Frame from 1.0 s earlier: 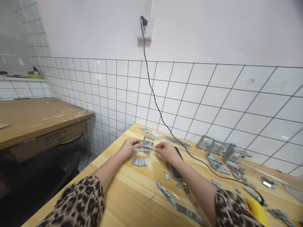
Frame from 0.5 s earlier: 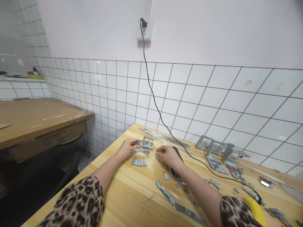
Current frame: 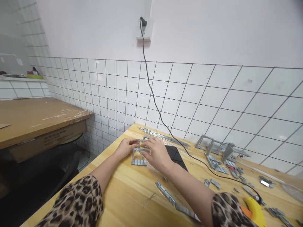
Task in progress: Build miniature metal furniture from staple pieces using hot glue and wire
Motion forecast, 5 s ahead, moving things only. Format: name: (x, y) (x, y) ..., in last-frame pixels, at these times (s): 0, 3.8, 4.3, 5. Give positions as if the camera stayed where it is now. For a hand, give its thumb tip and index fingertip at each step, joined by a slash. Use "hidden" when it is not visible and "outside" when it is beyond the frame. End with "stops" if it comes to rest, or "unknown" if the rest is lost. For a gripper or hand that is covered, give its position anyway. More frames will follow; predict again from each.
right hand: (140, 150)/(141, 146) outside outside outside

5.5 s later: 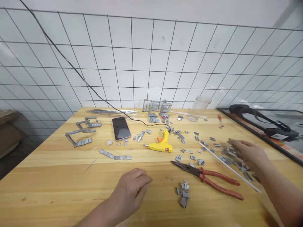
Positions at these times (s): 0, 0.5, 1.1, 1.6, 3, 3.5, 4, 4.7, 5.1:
handful of staple pieces: (232, 153) (207, 160) (149, 176) stops
short silver staple strip: hidden hidden hidden hidden (155, 180) (152, 185) (151, 182) (152, 184) (145, 180)
tiny staple fragment: hidden hidden hidden hidden hidden hidden hidden (157, 174) (151, 139)
left hand: (146, 181)/(152, 185) (144, 175)/(150, 176) (140, 169)/(146, 170) (141, 188)/(143, 191) (143, 185)/(147, 190) (150, 183)/(153, 187) (150, 178)/(147, 190) (150, 180)/(147, 191) (145, 177)/(144, 185)

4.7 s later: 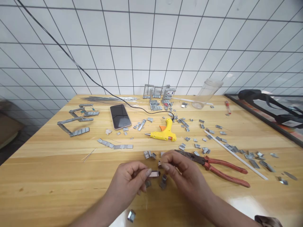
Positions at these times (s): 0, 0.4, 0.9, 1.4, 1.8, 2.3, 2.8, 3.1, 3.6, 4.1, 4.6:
short silver staple strip: (154, 174) (147, 170) (150, 174) (149, 173) (145, 167) (143, 164) (143, 165) (142, 164) (138, 163) (145, 177) (145, 173)
tiny staple fragment: (160, 164) (153, 127) (147, 121) (149, 120) hidden hidden hidden hidden hidden hidden hidden
left hand: (152, 170)/(149, 180) (147, 167)/(147, 175) (145, 171)/(146, 180) (144, 170)/(145, 179) (141, 166)/(143, 171) (139, 163)/(140, 168) (139, 164)/(140, 169) (137, 162)/(140, 167) (135, 161)/(136, 167) (142, 173)/(143, 180) (145, 177)/(147, 175)
right hand: (164, 161)/(165, 171) (152, 127)/(154, 126) (146, 127)/(147, 123) (149, 124)/(150, 121) (164, 181)/(163, 186) outside outside (168, 193)/(158, 190) (148, 186)/(146, 185) (149, 180)/(146, 178) (151, 175)/(149, 176)

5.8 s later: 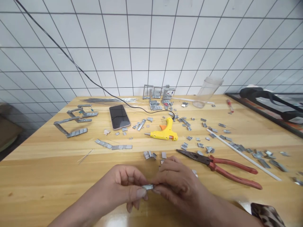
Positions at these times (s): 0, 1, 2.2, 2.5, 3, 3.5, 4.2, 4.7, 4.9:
yellow hot glue gun: (166, 133) (166, 133) (166, 133) (163, 134) (161, 143) (173, 160) (165, 167) stops
red-handled pliers: (212, 163) (213, 163) (219, 156) stops
short silver staple strip: (148, 187) (141, 179) (135, 176) (134, 177) (133, 177) (133, 174) (133, 177) stops
left hand: (150, 194)/(145, 191) (143, 180)/(143, 185) (133, 177)/(137, 179) (133, 178)/(136, 181) stops
right hand: (152, 186)/(151, 189) (220, 169)/(213, 157) (181, 128)/(165, 125) (176, 127)/(163, 127) (175, 139)/(168, 138) (174, 171)/(170, 167) (169, 175)/(164, 177) (169, 176)/(164, 176) (170, 174)/(164, 173)

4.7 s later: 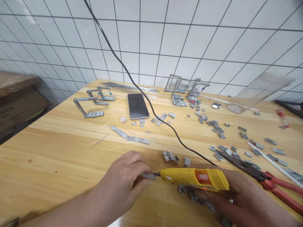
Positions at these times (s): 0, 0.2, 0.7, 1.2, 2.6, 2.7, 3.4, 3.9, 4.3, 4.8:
right hand: (199, 190)/(189, 187) (201, 188)/(191, 184) (197, 187)/(187, 184) (201, 187)/(202, 194) (200, 190)/(190, 189) (198, 188)/(187, 185) (203, 189)/(198, 193) (199, 189)/(193, 194) (195, 190)/(187, 188) (199, 190)/(190, 189)

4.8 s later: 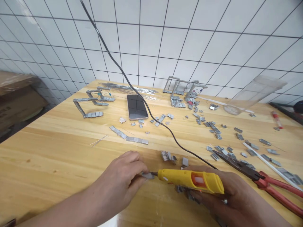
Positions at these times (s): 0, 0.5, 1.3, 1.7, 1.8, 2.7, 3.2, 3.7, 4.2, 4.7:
yellow hot glue gun: (191, 180) (193, 180) (210, 171) (204, 174) (200, 176) (191, 181) (192, 181) (192, 180) (195, 183) (201, 177)
right hand: (195, 188)/(188, 188) (196, 191)/(191, 193) (203, 187)/(198, 177) (202, 185)/(195, 179) (202, 189)/(194, 187) (194, 188)/(181, 178) (194, 189)/(182, 182) (196, 188)/(184, 182) (200, 190)/(189, 186) (202, 190)/(194, 187)

